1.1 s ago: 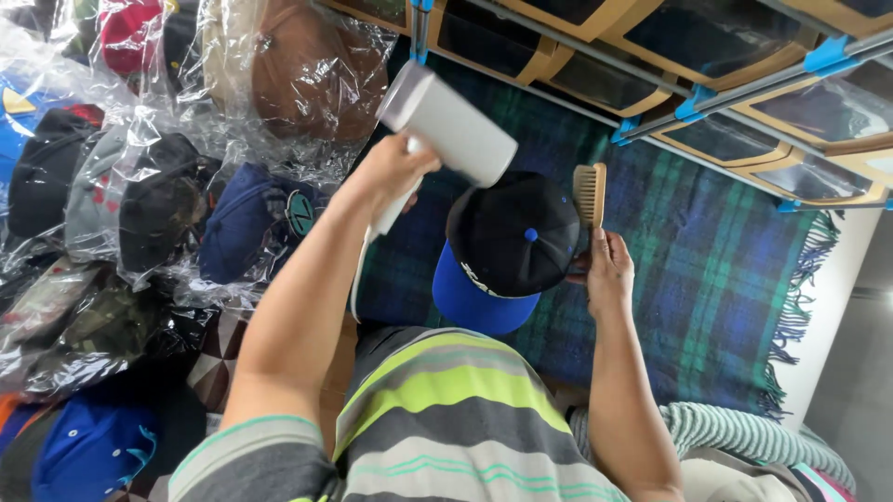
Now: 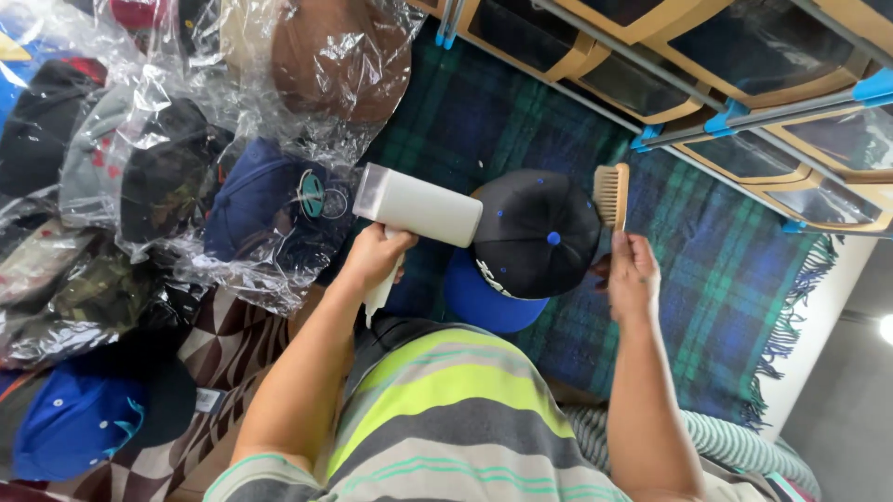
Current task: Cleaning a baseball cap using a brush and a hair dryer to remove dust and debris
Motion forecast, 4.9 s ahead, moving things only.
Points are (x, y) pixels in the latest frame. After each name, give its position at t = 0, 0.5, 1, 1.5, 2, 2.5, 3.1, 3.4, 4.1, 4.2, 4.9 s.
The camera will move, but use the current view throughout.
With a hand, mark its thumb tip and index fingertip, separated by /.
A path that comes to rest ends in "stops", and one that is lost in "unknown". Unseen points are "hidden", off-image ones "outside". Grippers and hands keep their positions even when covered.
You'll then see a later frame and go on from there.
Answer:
white hair dryer: (416, 209) (358, 219) (546, 196) (437, 164) (462, 293) (400, 189) (422, 135) stops
wooden brush: (614, 206) (493, 177) (605, 189) (628, 206) (626, 213) (628, 255) (601, 269) (598, 267) (608, 268) stops
black cap with blue brim: (523, 247) (523, 247) (523, 247) (523, 247) (523, 247) (523, 247) (523, 247) (523, 247) (529, 256) (533, 251) (568, 166)
left hand: (415, 240)/(404, 242) (368, 251)/(357, 249) (508, 243)/(487, 217) (432, 210)/(405, 209) (456, 309)/(426, 286) (409, 216)/(395, 212) (433, 160)/(413, 168) (426, 161)/(396, 163) (481, 215)/(479, 206) (486, 209)/(485, 199) (515, 122)/(511, 129)
right hand: (620, 233)/(611, 241) (507, 166)/(522, 178) (619, 221)/(617, 222) (633, 237)/(619, 239) (627, 246)/(616, 244) (613, 282)/(614, 281) (595, 274)/(602, 279) (590, 275)/(595, 281) (597, 263)/(575, 248) (603, 260)/(574, 241) (630, 179)/(607, 172)

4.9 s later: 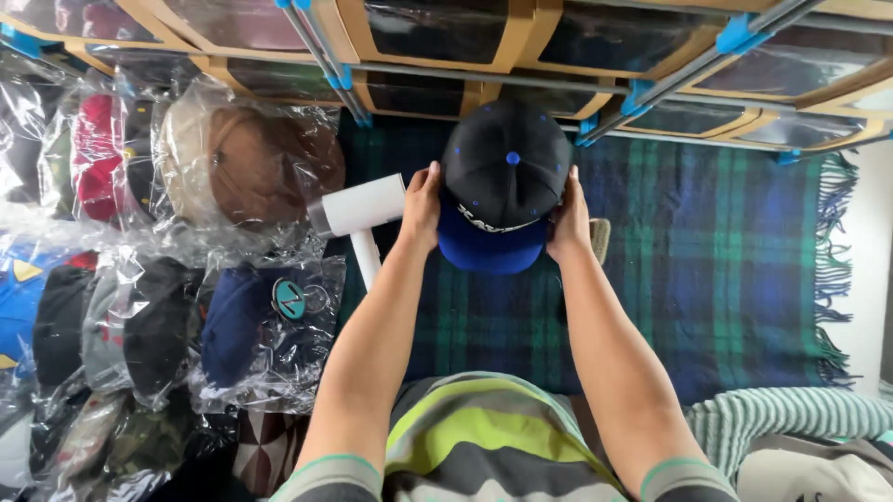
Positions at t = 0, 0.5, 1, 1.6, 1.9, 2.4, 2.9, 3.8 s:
black cap with blue brim: (502, 183) (515, 227) (485, 312) (485, 318) (481, 321) (474, 344) (478, 359) (479, 320)
left hand: (437, 164)/(441, 169) (445, 217)/(438, 201) (432, 300)/(426, 287) (482, 317)/(466, 260) (474, 303)/(465, 277) (469, 315)/(460, 312) (474, 317)/(467, 315) (439, 274)/(436, 258)
right hand: (568, 172)/(549, 171) (590, 248)/(593, 227) (552, 291)/(538, 289) (505, 313)/(523, 267) (498, 309)/(505, 283) (504, 322)/(514, 318) (488, 360)/(485, 343) (518, 284)/(524, 274)

